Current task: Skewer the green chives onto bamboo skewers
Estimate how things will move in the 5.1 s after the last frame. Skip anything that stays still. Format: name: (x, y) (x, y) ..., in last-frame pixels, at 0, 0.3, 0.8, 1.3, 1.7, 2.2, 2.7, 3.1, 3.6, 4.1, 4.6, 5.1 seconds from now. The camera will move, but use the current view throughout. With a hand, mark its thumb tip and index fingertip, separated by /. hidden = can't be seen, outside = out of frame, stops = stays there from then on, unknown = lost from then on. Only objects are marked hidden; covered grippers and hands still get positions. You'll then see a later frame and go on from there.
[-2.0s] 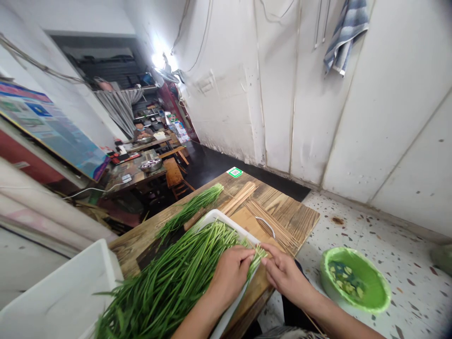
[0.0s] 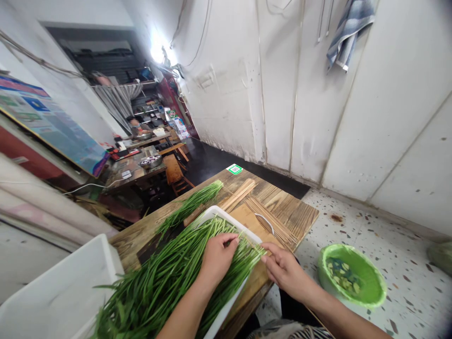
green chive stalk: (237, 236) (237, 236) (237, 236) (238, 236) (249, 244) hidden hidden hidden hidden hidden hidden hidden
left hand: (237, 238)/(241, 236) (238, 237)/(241, 234) (239, 238)/(242, 235) (238, 239)/(243, 235) (246, 247)/(253, 244) (234, 260)/(236, 257) (228, 254)/(226, 260) (227, 233)/(228, 232) (227, 227)/(227, 234) (225, 232)/(226, 235) (226, 230)/(227, 234) (221, 219)/(224, 220)
right hand: (260, 255)/(256, 251) (260, 256)/(254, 252) (259, 256)/(255, 252) (259, 256)/(255, 251) (257, 251)/(254, 241) (258, 253)/(253, 239) (263, 256)/(257, 244) (262, 255)/(255, 242) stops

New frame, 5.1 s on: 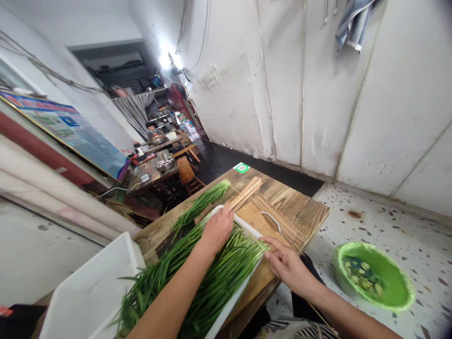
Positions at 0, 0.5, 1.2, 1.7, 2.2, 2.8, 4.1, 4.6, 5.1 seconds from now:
left hand: (226, 218)/(229, 219) (237, 225)/(237, 224) (224, 204)/(227, 207) (208, 230)/(203, 254) unknown

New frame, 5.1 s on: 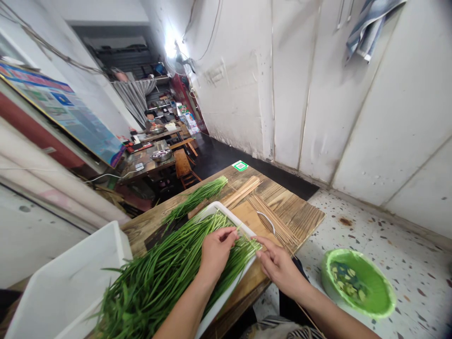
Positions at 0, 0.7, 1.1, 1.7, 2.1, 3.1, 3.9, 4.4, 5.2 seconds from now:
bamboo skewer with green chives: (253, 246) (253, 247) (253, 246) (253, 246) (254, 247) (257, 256) (259, 258) (257, 254) (257, 253)
green chive stalk: hidden hidden hidden hidden hidden hidden (243, 245) (240, 236) (241, 236)
left hand: (237, 232)/(239, 229) (237, 232)/(239, 229) (236, 233)/(238, 230) (237, 234)/(239, 229) (239, 238)/(243, 234) (244, 249)/(241, 253) (245, 249)/(243, 253) (241, 237)/(245, 242) (241, 235)/(242, 249)
right hand: (256, 251)/(250, 239) (256, 252)/(250, 240) (256, 253)/(250, 240) (256, 252)/(250, 238) (257, 251)/(252, 236) (262, 261)/(256, 248) (263, 262)/(258, 249) (261, 260)/(256, 250) (260, 258)/(255, 247)

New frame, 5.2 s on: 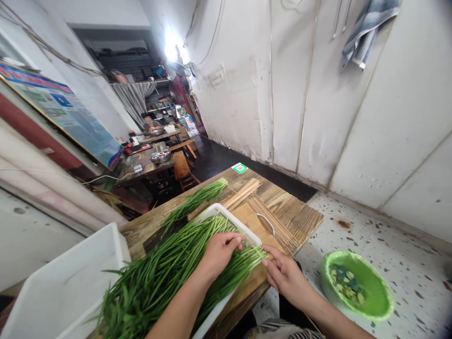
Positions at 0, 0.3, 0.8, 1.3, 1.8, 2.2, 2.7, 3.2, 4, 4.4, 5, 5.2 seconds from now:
green chive stalk: (242, 237) (242, 237) (242, 237) (248, 244) hidden hidden hidden hidden hidden hidden hidden hidden
green chive stalk: hidden hidden hidden hidden hidden (240, 239) (243, 238) (243, 237) (243, 237) (243, 237) (243, 240) (249, 244)
left hand: (242, 237)/(243, 251) (239, 238)/(243, 251) (240, 237)/(242, 252) (246, 244)/(252, 255) (242, 247)/(241, 246) (238, 244)/(242, 247) (244, 240)/(247, 238) (243, 238)/(246, 237) (243, 239)/(246, 239) (243, 238)/(247, 238) (243, 242)/(250, 239) (246, 246)/(256, 244)

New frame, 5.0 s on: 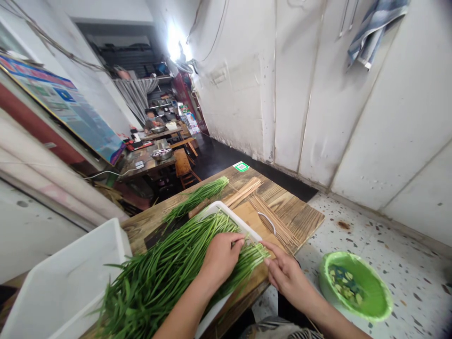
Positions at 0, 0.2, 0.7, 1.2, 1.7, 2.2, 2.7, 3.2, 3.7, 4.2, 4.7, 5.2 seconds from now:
green chive stalk: hidden hidden (244, 238) (245, 235) (245, 233) (245, 235) (252, 244) hidden hidden hidden hidden hidden
left hand: (245, 241)/(251, 238) (247, 245)/(257, 242) (245, 240)/(246, 242) (245, 237)/(249, 239) (244, 237)/(249, 232) (244, 237)/(248, 234) (250, 246)/(258, 245) (242, 242)/(243, 246) (245, 237)/(250, 236) stops

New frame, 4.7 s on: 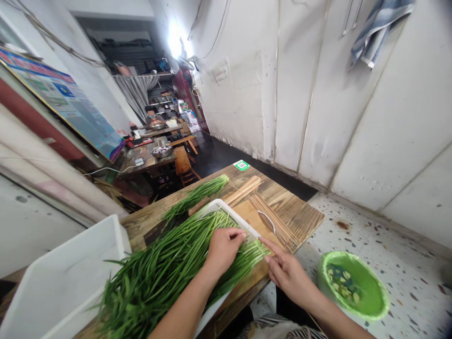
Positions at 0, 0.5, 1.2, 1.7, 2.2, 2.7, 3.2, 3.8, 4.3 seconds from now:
left hand: (245, 234)/(249, 232) (245, 234)/(249, 232) (246, 236)/(250, 233) (250, 242)/(255, 249) (238, 237)/(238, 240) (236, 237)/(236, 244) (242, 233)/(247, 230) stops

